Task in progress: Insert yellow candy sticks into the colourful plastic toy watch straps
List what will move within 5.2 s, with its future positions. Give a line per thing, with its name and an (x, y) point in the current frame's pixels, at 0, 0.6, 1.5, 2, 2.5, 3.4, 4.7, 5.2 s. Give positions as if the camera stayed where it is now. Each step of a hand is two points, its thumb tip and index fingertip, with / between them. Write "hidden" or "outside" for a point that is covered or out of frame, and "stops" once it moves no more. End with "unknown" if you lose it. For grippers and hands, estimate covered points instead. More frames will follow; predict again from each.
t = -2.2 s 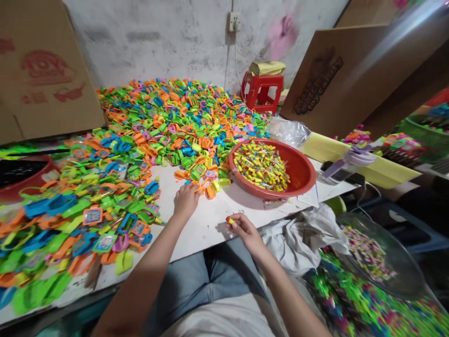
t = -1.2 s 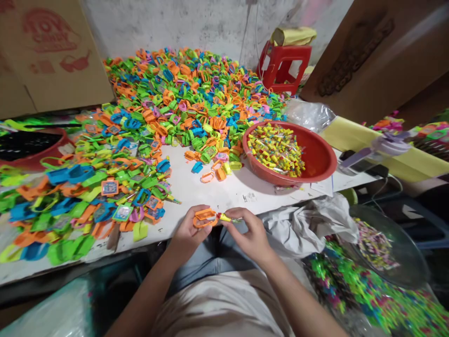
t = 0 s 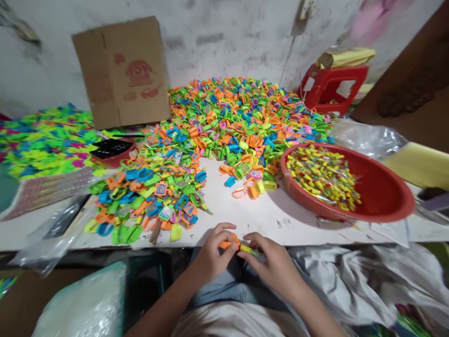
orange toy watch: (229, 243) (216, 246) hidden hidden hidden hidden hidden hidden
handful of yellow candy sticks: hidden hidden hidden hidden hidden (300, 164) (306, 168) (312, 166)
left hand: (235, 243)/(235, 248) (224, 251)/(218, 254) (192, 176)/(186, 164) (247, 178)/(238, 166) (239, 160)/(227, 151) (311, 186)/(300, 153) (314, 179)/(308, 149) (327, 174)/(319, 147)
right hand: (239, 251)/(241, 244) (230, 251)/(229, 243) (295, 207)/(291, 204) (393, 185)/(398, 185) (383, 185)/(392, 177) (311, 140)/(313, 141) (323, 147)/(316, 152) (325, 145)/(319, 146)

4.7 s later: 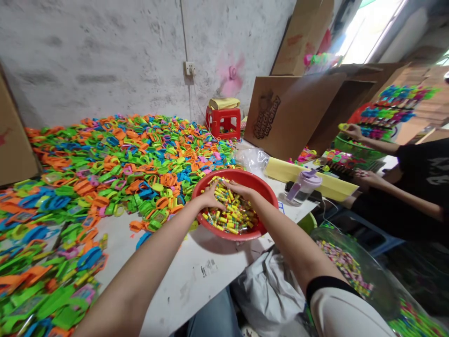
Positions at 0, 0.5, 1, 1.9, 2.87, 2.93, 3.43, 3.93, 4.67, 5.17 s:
handful of yellow candy sticks: (224, 195) (228, 192) (224, 173) (197, 235) (190, 241) (190, 241) (190, 241) (190, 241) (190, 241) hidden
handful of yellow candy sticks: hidden hidden hidden hidden hidden (221, 212) (229, 210) (227, 198) (175, 217) (182, 227)
left hand: (225, 211)/(217, 181) (231, 204)/(222, 180) (230, 190)/(223, 162) (199, 262)/(184, 235) (185, 231)/(181, 211) (197, 221)/(194, 201) (220, 221)/(228, 196) (232, 211)/(228, 185) (180, 235)/(180, 211) (187, 231)/(181, 209)

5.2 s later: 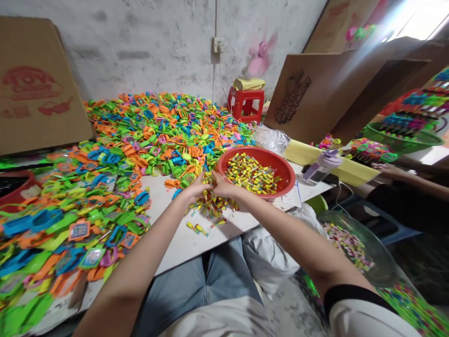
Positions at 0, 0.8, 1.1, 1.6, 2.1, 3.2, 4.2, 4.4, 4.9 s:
bunch of colourful toy watches: hidden hidden hidden (180, 157) (176, 159) (183, 186) (174, 190) (176, 192) (181, 187)
left hand: (215, 187)/(208, 172) (204, 231)/(206, 211) (202, 219)/(193, 202) (182, 173)/(182, 168) (177, 152)/(174, 150) (178, 184)/(179, 176) (165, 182)/(162, 180) (172, 185)/(169, 184) (176, 176)/(180, 170)
right hand: (213, 192)/(210, 172) (210, 222)/(209, 205) (202, 226)/(198, 213) (205, 224)/(206, 224) stops

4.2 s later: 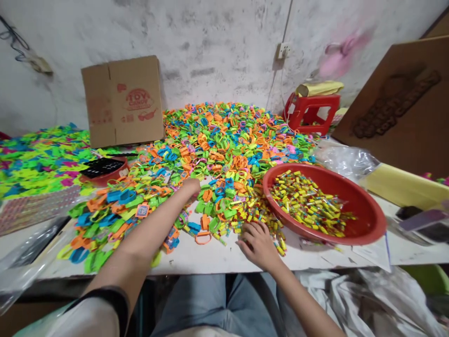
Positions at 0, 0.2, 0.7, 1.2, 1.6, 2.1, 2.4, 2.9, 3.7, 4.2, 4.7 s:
bunch of colourful toy watches: (213, 194) (215, 196) (221, 193) (222, 198) (226, 197) (221, 198) stops
blue toy watch: (194, 227) (194, 227) (194, 227) (194, 227) (194, 227) (194, 227) (194, 227) (194, 228) (211, 242) (209, 251) (203, 251)
left hand: (207, 185)/(205, 181) (213, 189)/(210, 186) (218, 181)/(223, 176) (217, 201)/(215, 199) (225, 195)/(227, 181) (206, 238)/(219, 210) (221, 220)/(226, 201) (200, 230)/(203, 222) (208, 242)/(209, 234) (214, 263)/(207, 242) (211, 261)/(207, 243)
right hand: (238, 240)/(241, 240) (239, 239)/(241, 240) (239, 239)/(241, 240) (239, 239)/(241, 240) (239, 239)/(241, 240) (239, 240)/(241, 240) (240, 240)/(242, 239) (240, 239)/(241, 239) (243, 241)/(241, 239) (240, 239)/(239, 236) (230, 258)/(229, 249)

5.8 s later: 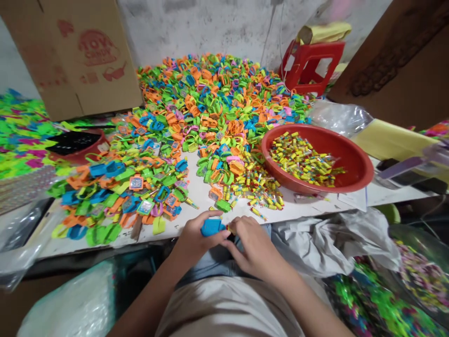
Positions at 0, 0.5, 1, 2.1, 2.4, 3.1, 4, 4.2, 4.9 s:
blue toy watch: (213, 227) (181, 206) (102, 174) (115, 161) (115, 161) (115, 161) hidden hidden hidden
yellow candy stick: (228, 227) (200, 204) hidden hidden hidden hidden hidden hidden hidden
orange toy watch: (216, 191) (216, 191) (216, 191) (214, 205) (218, 211) (221, 220) hidden hidden hidden
green toy watch: (223, 205) (223, 205) (223, 205) (223, 205) (223, 205) (223, 205) (223, 205) (223, 205) (227, 218)
yellow candy stick: hidden hidden hidden hidden hidden hidden (252, 208) (254, 209) (245, 215)
left hand: (226, 232)/(223, 217) (193, 206)/(189, 196) (121, 172)/(110, 158) (223, 210)/(215, 199) (232, 219)/(225, 202) (234, 225)/(228, 202) unknown
right hand: (227, 236)/(229, 237) (224, 225)/(228, 211) (237, 217)/(233, 211) (241, 216)/(234, 212) (241, 219)/(235, 213) (237, 228)/(237, 224) (253, 211)/(254, 211) (253, 212)/(253, 210) (247, 217)/(244, 216)

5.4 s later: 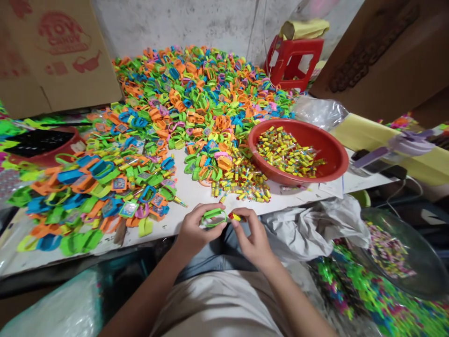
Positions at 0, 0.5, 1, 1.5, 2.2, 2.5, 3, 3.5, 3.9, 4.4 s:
green toy watch: (213, 218) (211, 222) (88, 169) hidden hidden hidden hidden hidden hidden hidden
yellow candy stick: (235, 217) (228, 227) (109, 161) hidden hidden hidden hidden hidden hidden hidden
orange toy watch: hidden hidden hidden (204, 178) (204, 177) (209, 180) (222, 193) (229, 209) (234, 207) (233, 219)
yellow candy stick: hidden (222, 199) (222, 199) (222, 199) (225, 206) (232, 201) (237, 198) (244, 195) (250, 198) (252, 212)
green toy watch: hidden hidden hidden hidden (197, 176) (201, 190) (209, 204) stops
left hand: (222, 222)/(221, 207) (223, 225)/(221, 208) (109, 166)/(83, 149) (184, 183)/(185, 172) (205, 177)/(205, 174) (205, 174)/(206, 171) (217, 189)/(224, 190) (217, 202)/(222, 204) (222, 209)/(225, 206) (224, 219)/(219, 218)
right hand: (235, 221)/(233, 216) (225, 229)/(229, 233) (232, 213)/(235, 198) (234, 205)/(227, 197) (226, 208)/(225, 208) (228, 202)/(227, 196) (231, 200)/(218, 192) (238, 198)/(236, 198) (242, 200)/(242, 201) (237, 217)/(248, 220)

